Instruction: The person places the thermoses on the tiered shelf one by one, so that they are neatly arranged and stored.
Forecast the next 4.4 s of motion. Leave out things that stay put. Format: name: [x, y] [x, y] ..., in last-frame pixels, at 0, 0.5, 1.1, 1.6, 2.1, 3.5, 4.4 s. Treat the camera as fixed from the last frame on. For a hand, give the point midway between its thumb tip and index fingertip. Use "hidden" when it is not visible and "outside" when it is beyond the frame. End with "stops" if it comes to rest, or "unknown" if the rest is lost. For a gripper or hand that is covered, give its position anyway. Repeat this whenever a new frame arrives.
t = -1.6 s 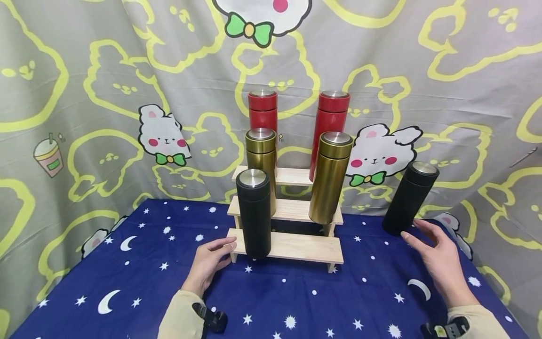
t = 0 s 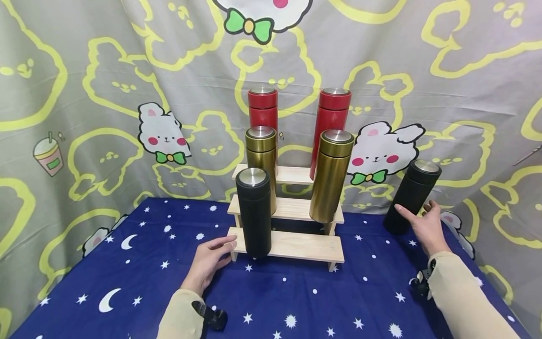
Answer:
black thermos with silver lid: [412, 197] [412, 197] [412, 197] [412, 201] [410, 206] [395, 215] [382, 214]
right hand: [420, 203] [416, 202] [415, 203] [415, 207] [413, 211] [397, 222] [381, 220]

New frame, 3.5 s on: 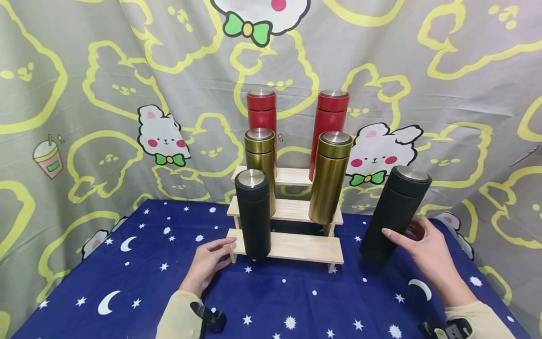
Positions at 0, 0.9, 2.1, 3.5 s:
black thermos with silver lid: [394, 216] [380, 215] [344, 218] [334, 220]
right hand: [396, 223] [379, 221] [343, 227] [335, 230]

